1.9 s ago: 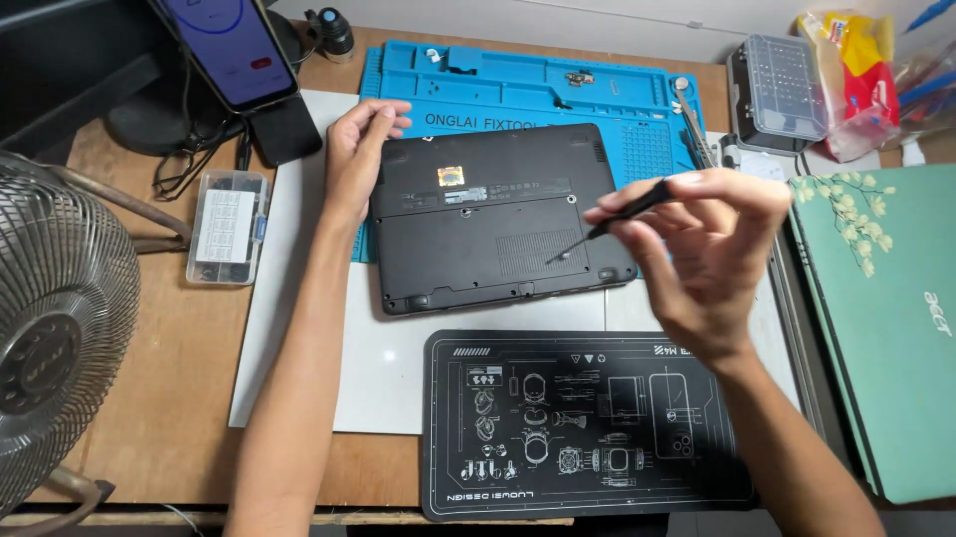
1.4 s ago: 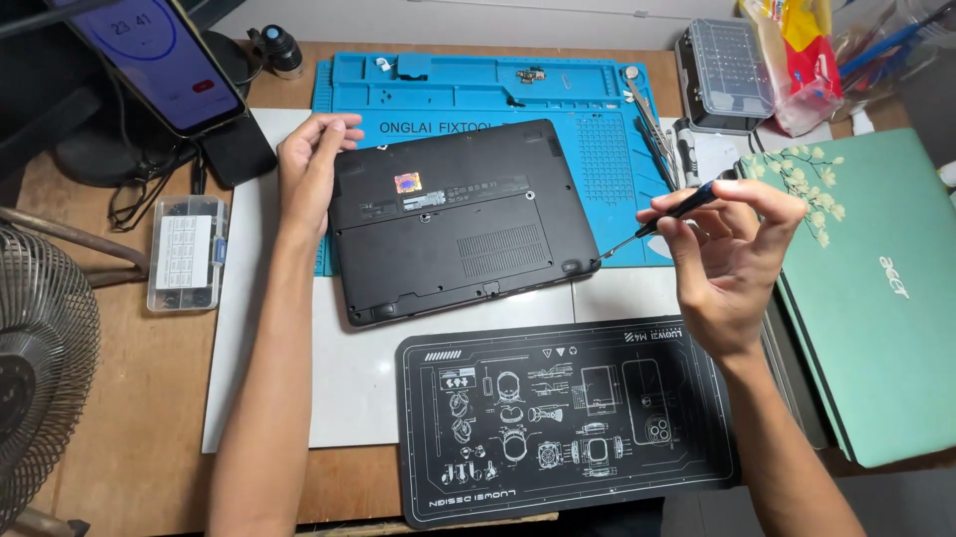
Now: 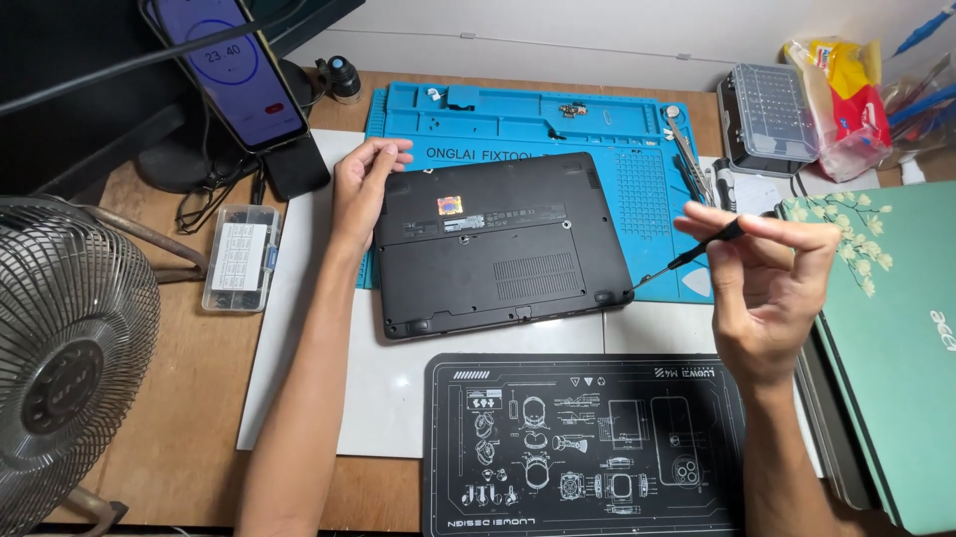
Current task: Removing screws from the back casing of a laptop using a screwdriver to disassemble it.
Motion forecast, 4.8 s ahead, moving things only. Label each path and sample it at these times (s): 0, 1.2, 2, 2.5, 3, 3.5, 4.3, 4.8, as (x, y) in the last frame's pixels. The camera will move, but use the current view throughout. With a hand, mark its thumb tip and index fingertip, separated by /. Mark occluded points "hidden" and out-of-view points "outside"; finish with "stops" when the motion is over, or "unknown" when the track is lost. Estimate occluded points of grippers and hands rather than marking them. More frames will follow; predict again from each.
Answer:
black precision screwdriver: (692, 255) (683, 247) (683, 247) (684, 244) (681, 247) (685, 242) (620, 159) (474, 147)
right hand: (721, 242)/(751, 236) (709, 244)/(736, 215) (717, 238)/(746, 214) (714, 238)/(738, 212) (700, 247)/(738, 213) (713, 235)/(745, 201) (658, 131)/(727, 93) (485, 129)/(526, 86)

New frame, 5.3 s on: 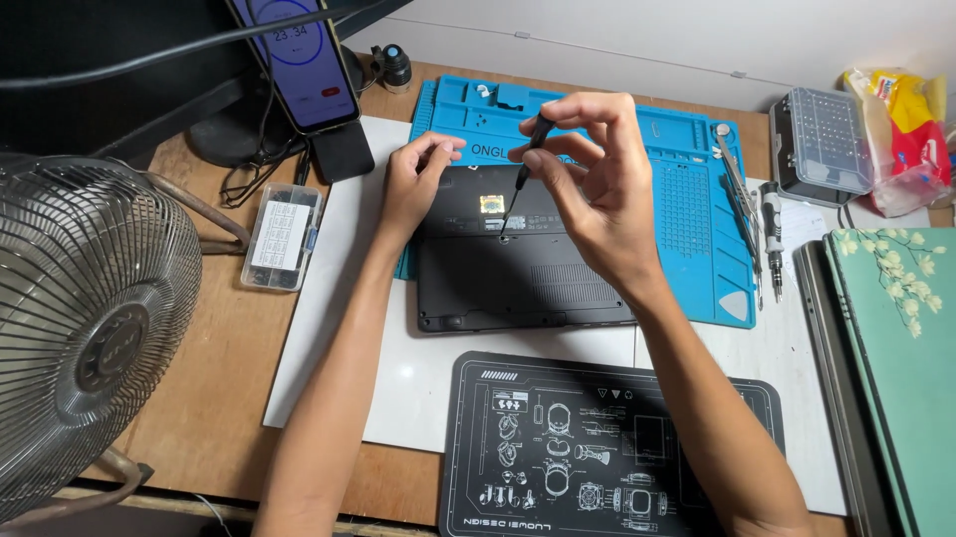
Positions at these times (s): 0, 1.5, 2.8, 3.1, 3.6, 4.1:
black precision screwdriver: (524, 172) (531, 197) (524, 194) (531, 208) (547, 276) (539, 287)
right hand: (530, 151)/(551, 116) (525, 188)/(559, 155) (517, 191)/(545, 153) (539, 203)/(563, 161) (563, 273)/(588, 232) (554, 288)/(577, 260)

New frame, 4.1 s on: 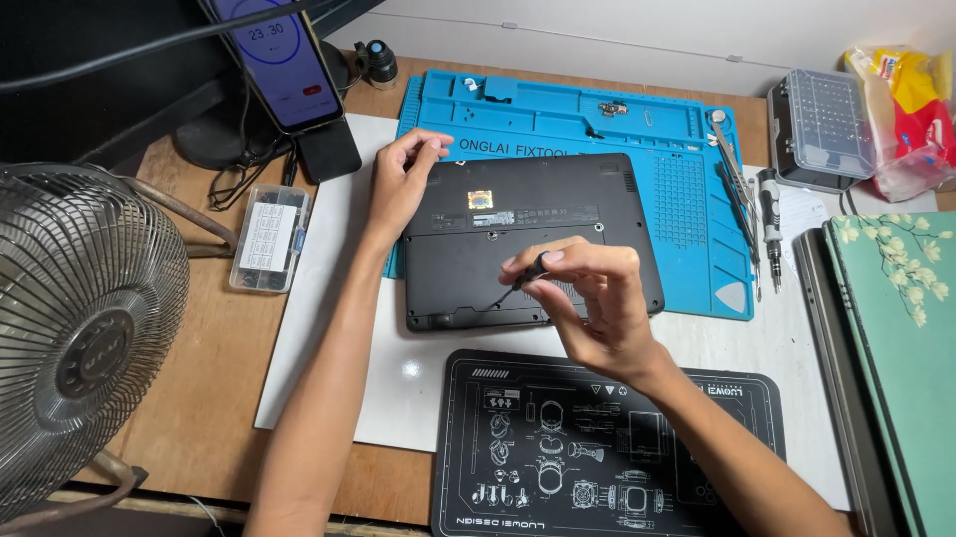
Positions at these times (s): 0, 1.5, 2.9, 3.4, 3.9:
black precision screwdriver: (515, 285) (676, 90) (673, 89) stops
right hand: (533, 286)/(552, 257) (710, 34)/(747, 34) (704, 48)/(735, 20) (709, 50)/(727, 13) (712, 43)/(733, 21)

